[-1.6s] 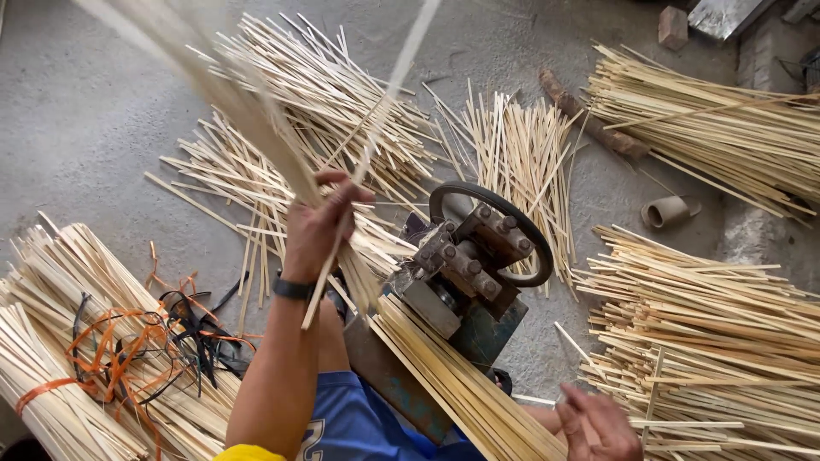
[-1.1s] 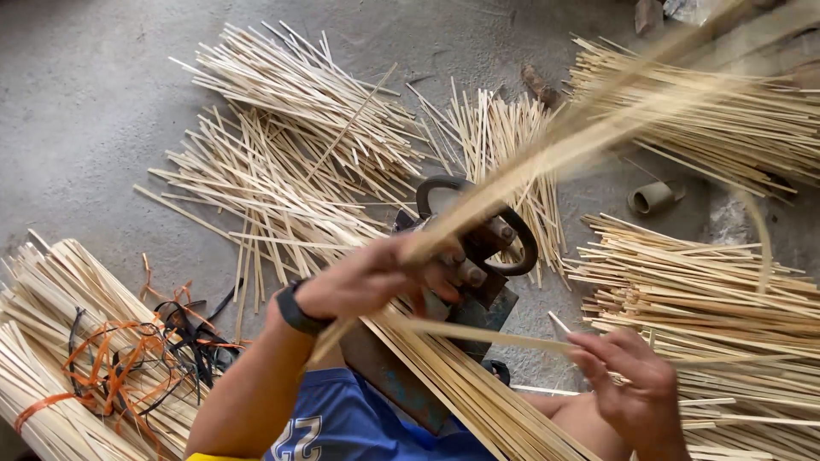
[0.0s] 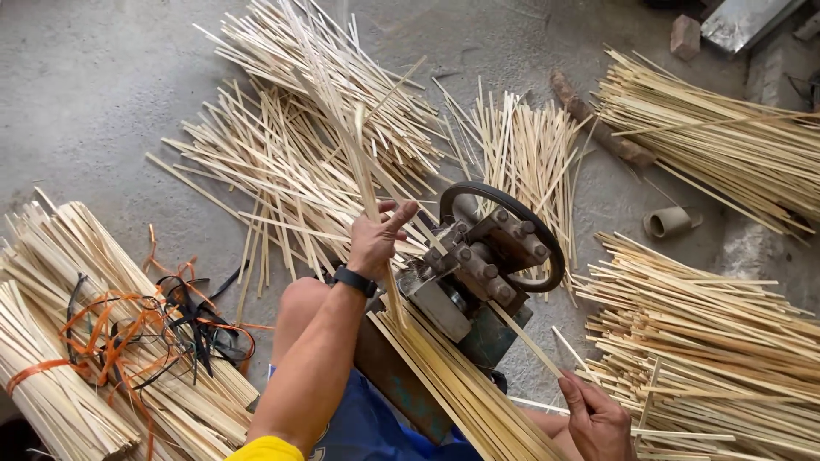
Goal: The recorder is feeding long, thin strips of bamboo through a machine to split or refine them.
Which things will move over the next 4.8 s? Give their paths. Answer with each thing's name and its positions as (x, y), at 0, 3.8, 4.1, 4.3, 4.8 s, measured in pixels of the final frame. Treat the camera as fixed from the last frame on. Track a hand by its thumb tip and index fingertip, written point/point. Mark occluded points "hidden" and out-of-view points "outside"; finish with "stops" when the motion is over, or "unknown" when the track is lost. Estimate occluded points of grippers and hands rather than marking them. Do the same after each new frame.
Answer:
bunch of split bamboo strips: (343, 134) (273, 110) (172, 109) (214, 122) (325, 144)
thin bamboo strip: hidden hidden (500, 386) (501, 382) (558, 392)
left hand: (410, 207)/(391, 205) (302, 118)/(313, 121) (199, 107)/(222, 113) (250, 131)/(262, 135) (363, 178)/(357, 184)

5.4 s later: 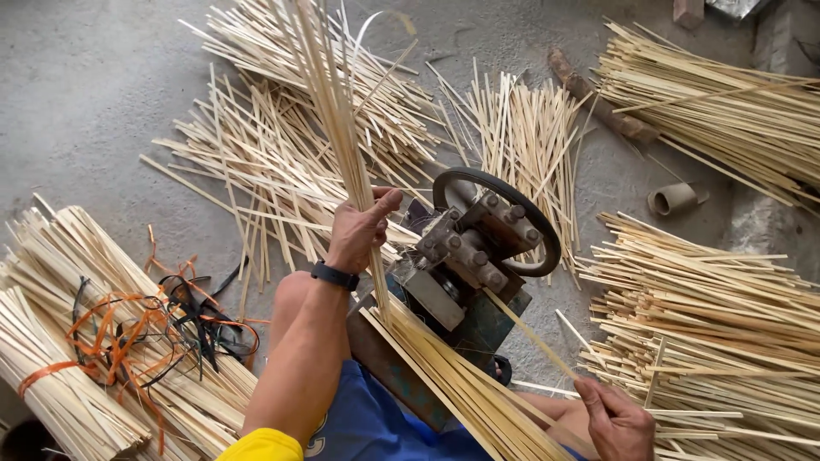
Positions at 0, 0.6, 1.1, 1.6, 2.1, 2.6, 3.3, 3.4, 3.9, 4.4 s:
bunch of split bamboo strips: (343, 143) (347, 151) (339, 154) (346, 156) (363, 152) (307, 148) (327, 153) (329, 151) (363, 157) (343, 155)
thin bamboo strip: hidden hidden (570, 402) (540, 348) (438, 242) hidden hidden hidden hidden hidden
thin bamboo strip: hidden hidden hidden hidden hidden (512, 380) (581, 379) (568, 373) (516, 318) (405, 213)
left hand: (394, 195)/(395, 196) (402, 196)/(399, 201) (386, 190)/(387, 195) (391, 192)/(393, 193) (395, 190)/(407, 201) (346, 167)/(362, 172) (357, 172)/(372, 182) (368, 176)/(370, 185) (395, 193)/(400, 199) (369, 171)/(381, 180)
right hand: (580, 387)/(582, 377) (573, 374)/(576, 362) (605, 427)/(607, 417) (566, 371)/(558, 370) (557, 376)/(557, 368) (563, 417)/(564, 407) (623, 428)/(630, 417) (608, 414)/(616, 404) (579, 382)/(583, 367) (601, 427)/(601, 418)

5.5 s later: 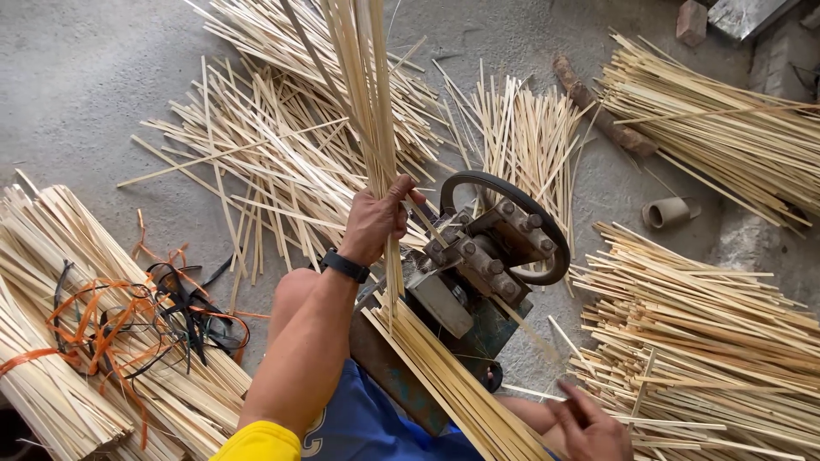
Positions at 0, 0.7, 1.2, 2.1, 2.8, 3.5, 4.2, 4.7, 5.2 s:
bunch of split bamboo strips: (377, 147) (304, 130) (358, 144) (352, 144) (355, 143) (372, 150) (375, 148) (370, 144) (214, 112)
thin bamboo strip: hidden (581, 388) (523, 339) hidden hidden hidden hidden hidden hidden
thin bamboo strip: hidden hidden hidden (499, 400) (536, 413) (520, 343) (421, 218) hidden hidden
thin bamboo strip: hidden hidden hidden hidden hidden hidden (493, 412) (524, 356) (512, 350)
left hand: (404, 177)/(414, 192) (335, 151)/(354, 163) (398, 184)/(400, 186) (376, 168)/(390, 180) (389, 174)/(392, 181) (409, 192)/(409, 192) (401, 180)/(410, 191) (399, 173)/(408, 182) (282, 136)/(302, 141)
right hand: (548, 406)/(558, 385) (631, 443)/(628, 437) (571, 398)/(574, 391) (540, 437)/(545, 436) (602, 459)/(605, 456) (574, 402)/(575, 398) (541, 451)/(542, 446) (569, 407)/(573, 392) (544, 392)/(548, 373)

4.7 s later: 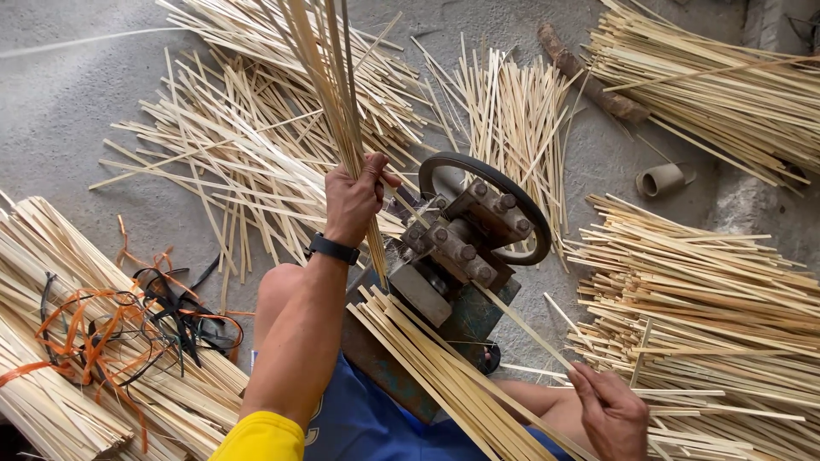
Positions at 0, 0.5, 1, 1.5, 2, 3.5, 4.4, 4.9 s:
bunch of split bamboo strips: (343, 128) (173, 110) (274, 117) (298, 122) (328, 131) (343, 128) (301, 126) (330, 127)
thin bamboo strip: hidden hidden (489, 364) (547, 342) (518, 313) (399, 197) hidden hidden
thin bamboo strip: hidden hidden hidden hidden hidden hidden (567, 357) (525, 319)
left hand: (377, 155)/(388, 164) (249, 129)/(271, 132) (316, 141)/(321, 155) (347, 152)/(348, 156) (372, 167)/(374, 167) (381, 161)/(392, 178) (332, 143)/(350, 148) (372, 163)/(377, 167)
right hand: (573, 374)/(576, 359) (547, 362)/(550, 343) (532, 396)/(537, 394) (585, 377)/(589, 370) (566, 360)/(573, 351) (522, 412)/(523, 401) (619, 404)/(621, 397) (581, 371)/(584, 366)

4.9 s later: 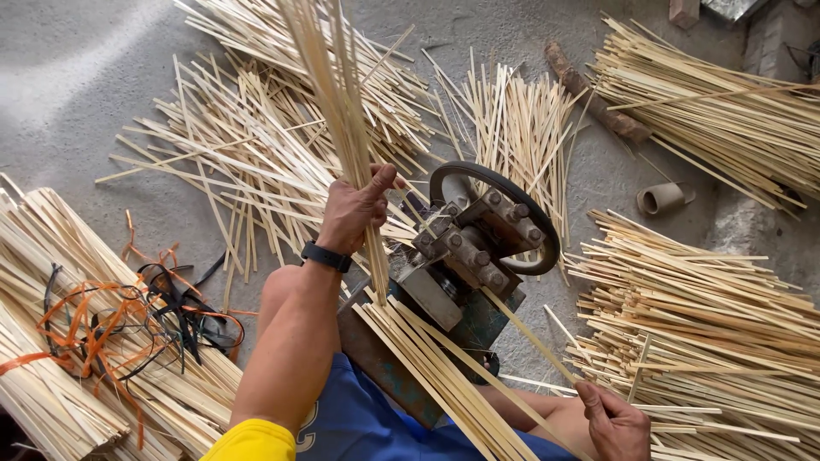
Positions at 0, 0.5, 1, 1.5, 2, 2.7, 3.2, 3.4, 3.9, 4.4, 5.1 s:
bunch of split bamboo strips: (348, 134) (361, 135) (322, 136) (343, 133) (331, 132) (279, 129) (301, 122) (326, 141) (308, 152) (225, 159) (167, 141)
thin bamboo strip: (525, 333) (410, 209) hidden hidden hidden hidden hidden hidden hidden hidden hidden
thin bamboo strip: hidden (500, 377) (558, 369) (506, 307) (397, 189) hidden hidden hidden hidden hidden hidden
thin bamboo strip: hidden hidden hidden hidden hidden hidden (340, 245) (345, 237) (507, 240) (512, 220) (546, 358)
left hand: (388, 171)/(391, 176) (391, 167)/(400, 181) (357, 155)/(367, 169) (389, 173)/(391, 182) (374, 158)/(386, 171) (316, 149)/(322, 155) (334, 153)/(353, 160) (360, 179)/(368, 193) (298, 322)/(304, 334) (239, 317)/(268, 323) (268, 229)/(276, 221)
right hand: (580, 388)/(583, 383) (545, 416)/(548, 410) (600, 418)/(607, 408) (560, 366)/(566, 357) (539, 377)/(540, 377) (533, 409)/(534, 407) (537, 398)/(542, 384) (530, 369)/(545, 347) (515, 232)/(523, 225) (641, 246)/(656, 226) (552, 366)/(554, 359)

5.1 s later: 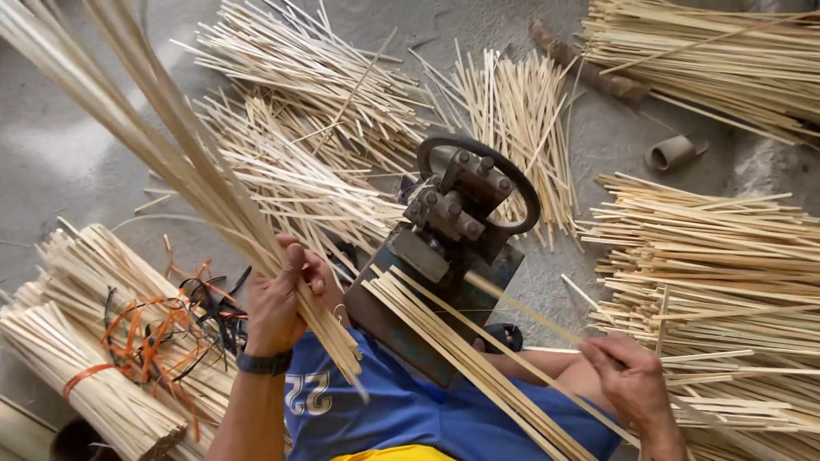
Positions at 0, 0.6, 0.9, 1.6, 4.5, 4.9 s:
bunch of split bamboo strips: (199, 186) (333, 137) (335, 132) (329, 139) (332, 146) (339, 136)
thin bamboo strip: (577, 342) (534, 284) (531, 280) hidden hidden hidden
thin bamboo strip: hidden hidden hidden hidden (590, 326) (539, 285)
left hand: (290, 248)/(297, 241) (387, 175)/(388, 180) (389, 176)/(390, 180) (384, 176)/(384, 180) (380, 172)/(384, 174) (387, 172)/(392, 176)
right hand: (583, 349)/(585, 343) (548, 299)/(550, 291) (566, 329)/(566, 324) (665, 356)/(666, 355) (661, 370)/(662, 369) (596, 325)/(598, 322)

